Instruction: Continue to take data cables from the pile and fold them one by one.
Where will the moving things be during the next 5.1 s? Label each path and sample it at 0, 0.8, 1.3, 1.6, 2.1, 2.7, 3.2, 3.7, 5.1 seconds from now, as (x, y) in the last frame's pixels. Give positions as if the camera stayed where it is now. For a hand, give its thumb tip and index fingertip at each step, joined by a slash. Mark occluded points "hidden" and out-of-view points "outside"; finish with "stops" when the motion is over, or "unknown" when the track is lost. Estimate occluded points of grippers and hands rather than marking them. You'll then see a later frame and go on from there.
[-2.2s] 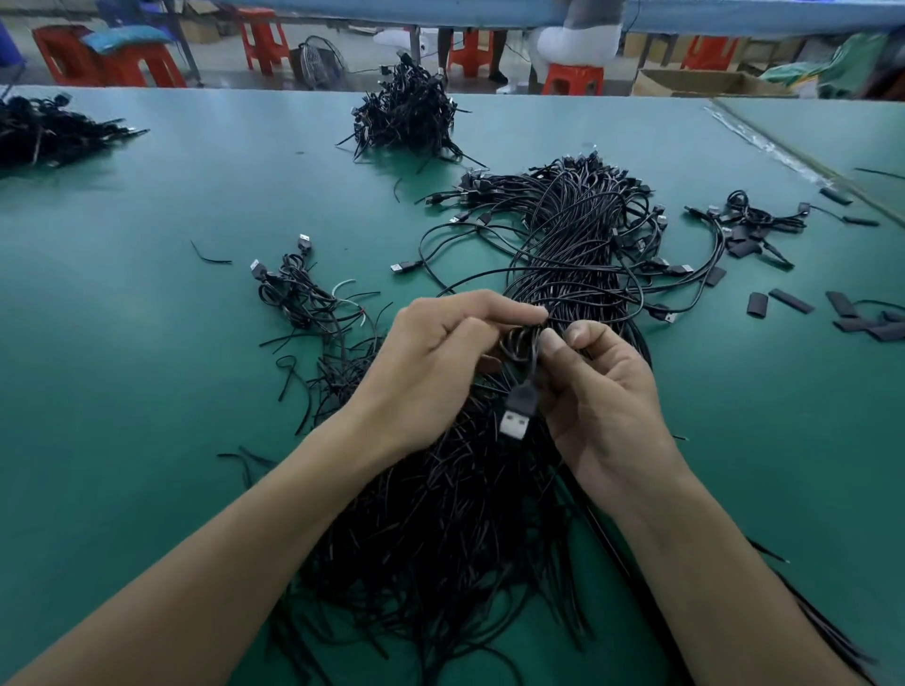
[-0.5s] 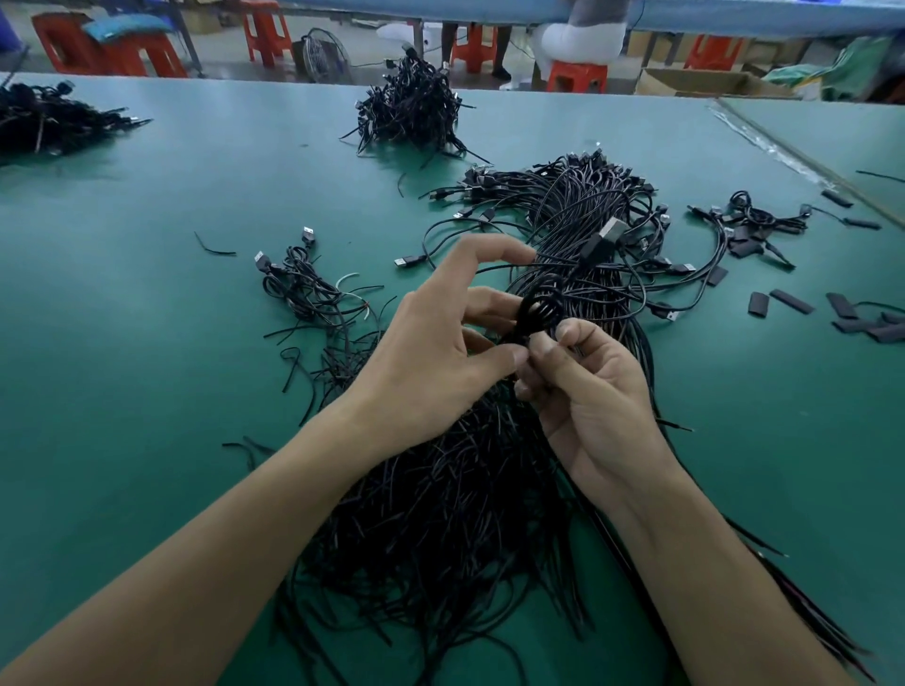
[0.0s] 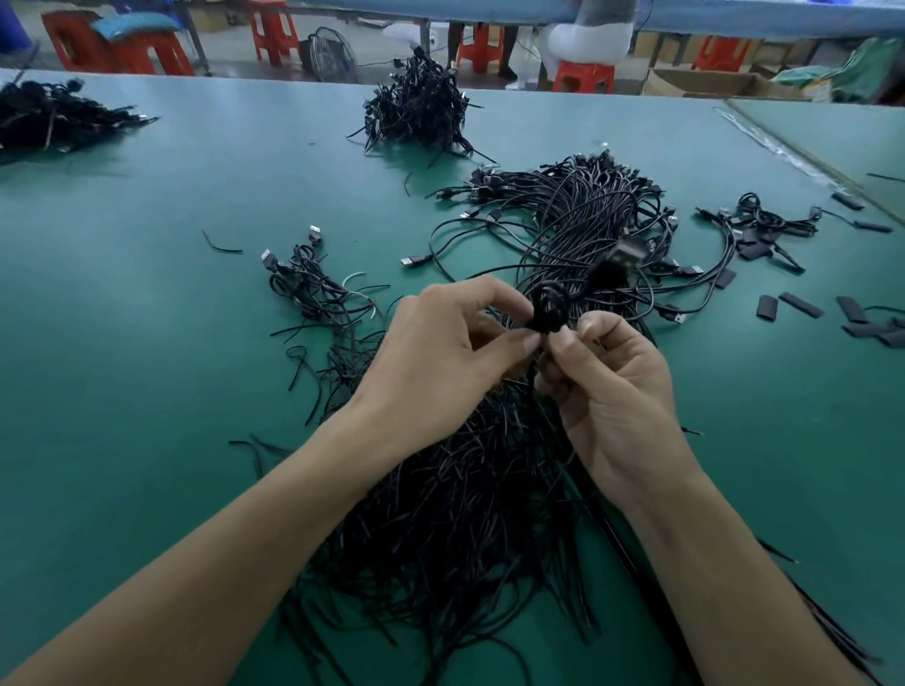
black USB cable: (547, 310) (553, 327) (465, 263) (299, 209) hidden hidden hidden hidden hidden
black USB cable: hidden hidden hidden hidden (526, 352) (430, 250) (466, 312) (528, 250) (556, 321)
left hand: (527, 328)/(538, 324) (521, 349)/(567, 277) (452, 271)/(462, 252) (292, 280)/(328, 232) (343, 294)/(395, 242) (224, 175)/(272, 202) (457, 274)/(451, 276) (438, 238)/(442, 244) (548, 284)/(556, 373)
right hand: (555, 335)/(579, 338) (547, 338)/(576, 342) (552, 333)/(569, 338) (532, 370)/(527, 347) (526, 356)/(521, 355) (620, 319)/(607, 330) (555, 336)/(531, 297) (651, 303)/(604, 319) (558, 323)/(536, 333)

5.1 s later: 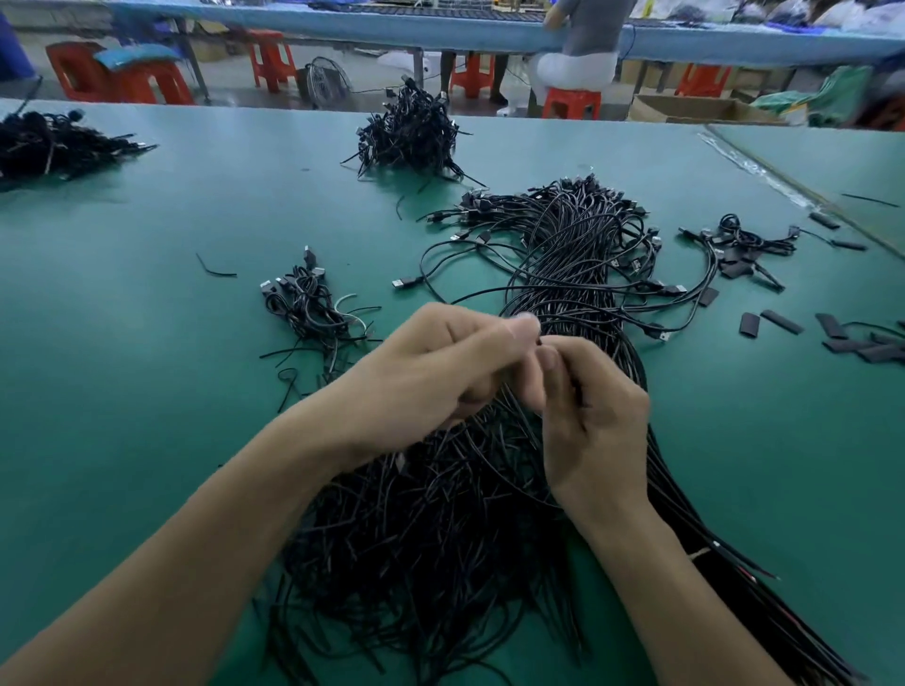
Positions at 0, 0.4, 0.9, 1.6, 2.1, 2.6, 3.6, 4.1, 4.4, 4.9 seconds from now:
black USB cable: (537, 344) (447, 372) (532, 379) (457, 333) (518, 368) (481, 337) (501, 377) (484, 400) (500, 395) (469, 327)
left hand: (527, 309)/(536, 395) (443, 269)/(489, 266) (515, 335)/(518, 402) (453, 259)/(496, 256) (516, 339)/(509, 411) (490, 285)/(513, 279) (509, 331)/(479, 393) (521, 340)/(542, 404) (519, 314)/(486, 410) (478, 284)/(443, 367)
right hand: (541, 345)/(521, 354) (479, 387)/(471, 382) (502, 372)/(517, 377) (491, 386)/(472, 369) (532, 355)/(525, 369) (495, 395)/(475, 374) (494, 380)/(500, 363) (527, 371)/(526, 359) (534, 365)/(535, 352) (446, 436)/(463, 408)

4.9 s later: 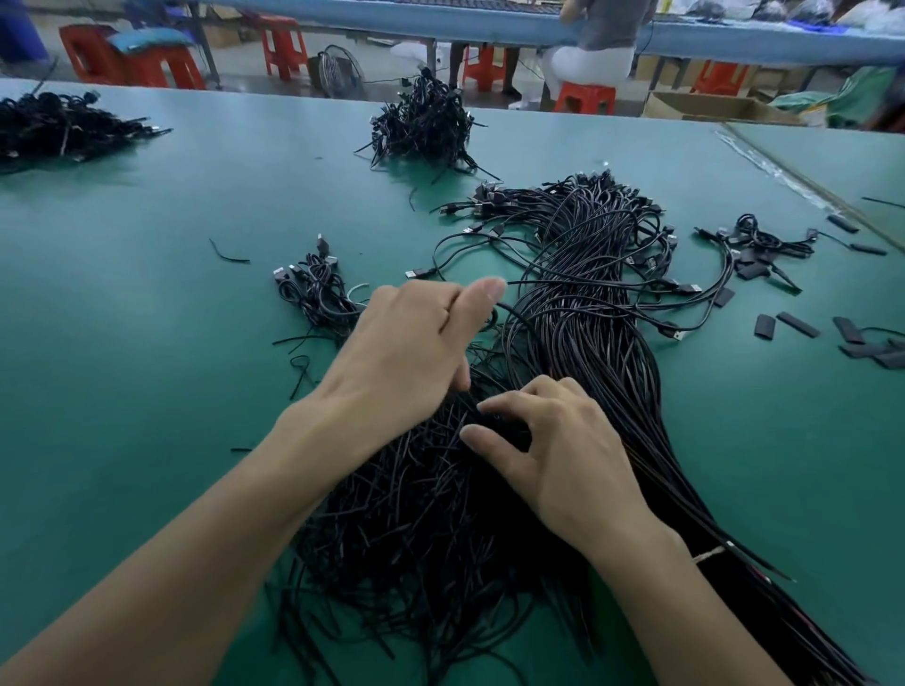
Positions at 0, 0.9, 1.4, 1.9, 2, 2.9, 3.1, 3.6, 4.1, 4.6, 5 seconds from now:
black USB cable: (488, 318) (571, 375) (550, 369) (514, 344) (521, 348) (491, 367) (487, 402) (493, 379) (539, 332) (540, 355) (527, 334)
black twist tie: hidden hidden (482, 322) (467, 333) (473, 339) hidden hidden hidden hidden hidden hidden
left hand: (498, 275)/(460, 358) (577, 315)/(513, 392) (563, 315)/(515, 378) (506, 286)/(459, 369) (512, 300)/(464, 383) (493, 436)/(476, 425) (499, 445)/(482, 431) (504, 434)/(491, 421) (532, 347)/(540, 329) (513, 315)/(552, 327) (530, 359)/(550, 304)
right hand: (459, 427)/(475, 400) (585, 336)/(574, 352) (572, 337)/(558, 349) (508, 367)/(502, 379) (517, 362)/(510, 370) (498, 374)/(493, 370) (495, 380)/(484, 384) (517, 369)/(507, 374) (541, 352)/(569, 359) (550, 357)/(570, 359) (544, 355)/(579, 362)

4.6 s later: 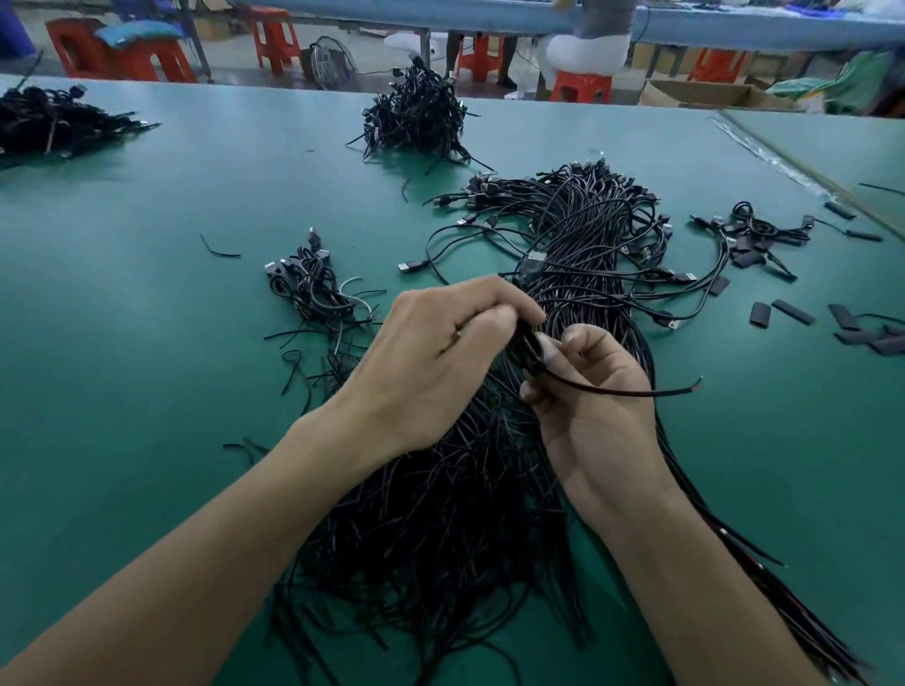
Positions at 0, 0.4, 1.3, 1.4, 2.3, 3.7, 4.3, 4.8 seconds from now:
black USB cable: (526, 344) (513, 323) (523, 309) (535, 327) (519, 326) (321, 268) (321, 275) hidden
black USB cable: hidden hidden hidden hidden hidden hidden (468, 363) (395, 273)
left hand: (503, 305)/(543, 317) (521, 349)/(540, 294) (541, 313)/(540, 359) (542, 353)/(553, 338) (508, 354)/(515, 363) (347, 273)/(317, 240) (499, 330)/(515, 318) (239, 131)/(278, 213)
right hand: (541, 347)/(562, 350) (537, 345)/(571, 352) (511, 365)/(547, 376) (516, 364)/(549, 374) (535, 349)/(575, 374) (512, 386)/(525, 374) (499, 357)/(484, 352) (590, 352)/(580, 355)

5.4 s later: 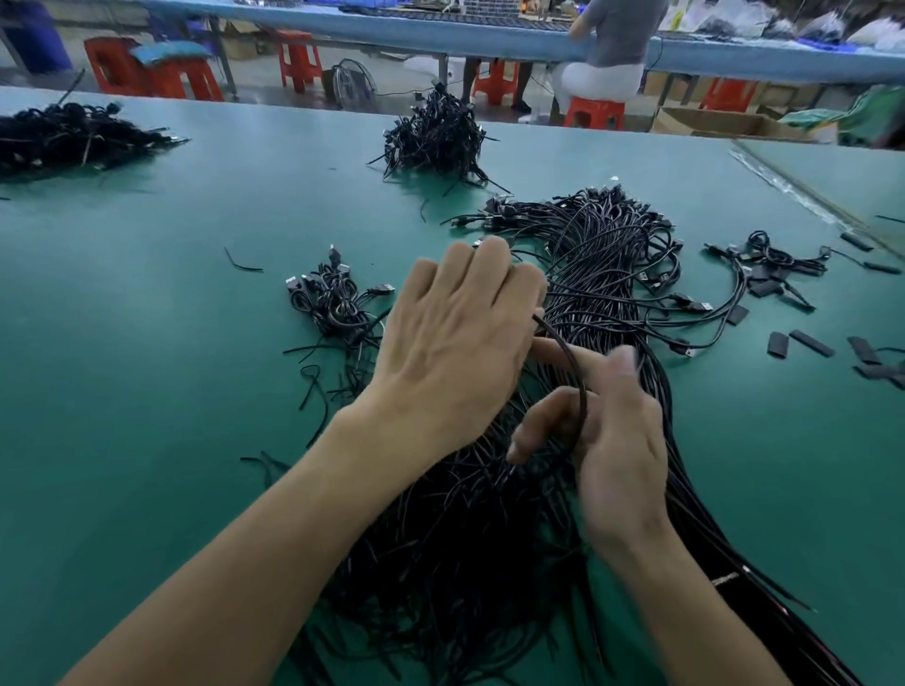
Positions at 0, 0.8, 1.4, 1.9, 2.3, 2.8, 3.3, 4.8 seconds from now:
black USB cable: (573, 365) (553, 320) (546, 370) (536, 389) (508, 305) (530, 399) (501, 356) (533, 370)
left hand: (517, 302)/(513, 296) (523, 324)/(432, 360) (538, 365)/(495, 421) (556, 266)/(612, 321) (530, 289)/(566, 292) (578, 333)/(522, 440) (518, 257)/(564, 275) (565, 329)/(501, 401)
right hand: (606, 345)/(521, 343) (676, 338)/(637, 344) (553, 372)/(541, 358) (540, 373)/(524, 379) (517, 393)/(518, 413) (588, 357)/(583, 389) (539, 383)/(520, 410) (589, 368)/(564, 369)

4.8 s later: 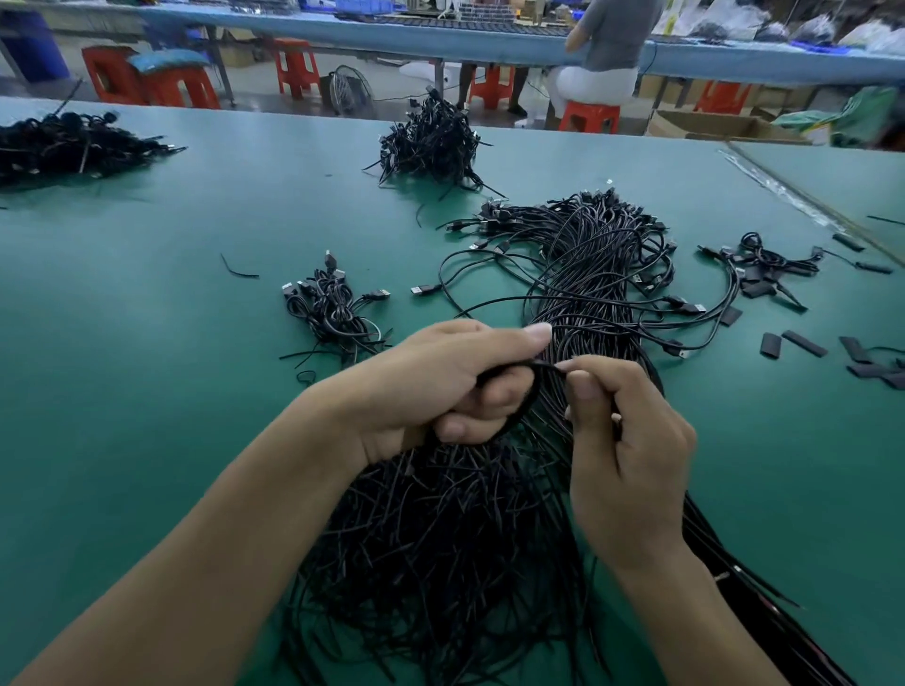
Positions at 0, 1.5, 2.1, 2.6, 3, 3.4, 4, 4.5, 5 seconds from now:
black USB cable: (523, 373) (530, 390) (488, 341) (481, 329) (475, 323) (562, 373) (530, 354) (515, 387) (504, 388)
black twist tie: hidden hidden hidden hidden (511, 411) (570, 364) (485, 331) (494, 347) (504, 366)
left hand: (554, 332)/(491, 404) (559, 331)/(500, 422) (496, 282)/(432, 372) (479, 275)/(435, 363) (470, 266)/(429, 369) (554, 309)/(510, 416) (516, 299)/(520, 380) (528, 341)/(511, 438) (589, 419)/(514, 456)
right hand: (579, 370)/(555, 372) (547, 373)/(540, 350) (493, 458)/(505, 466) (509, 418)/(507, 440) (520, 396)/(505, 396) (584, 366)/(594, 360) (501, 399)/(501, 395) (527, 388)/(513, 383) (527, 403)/(512, 388)

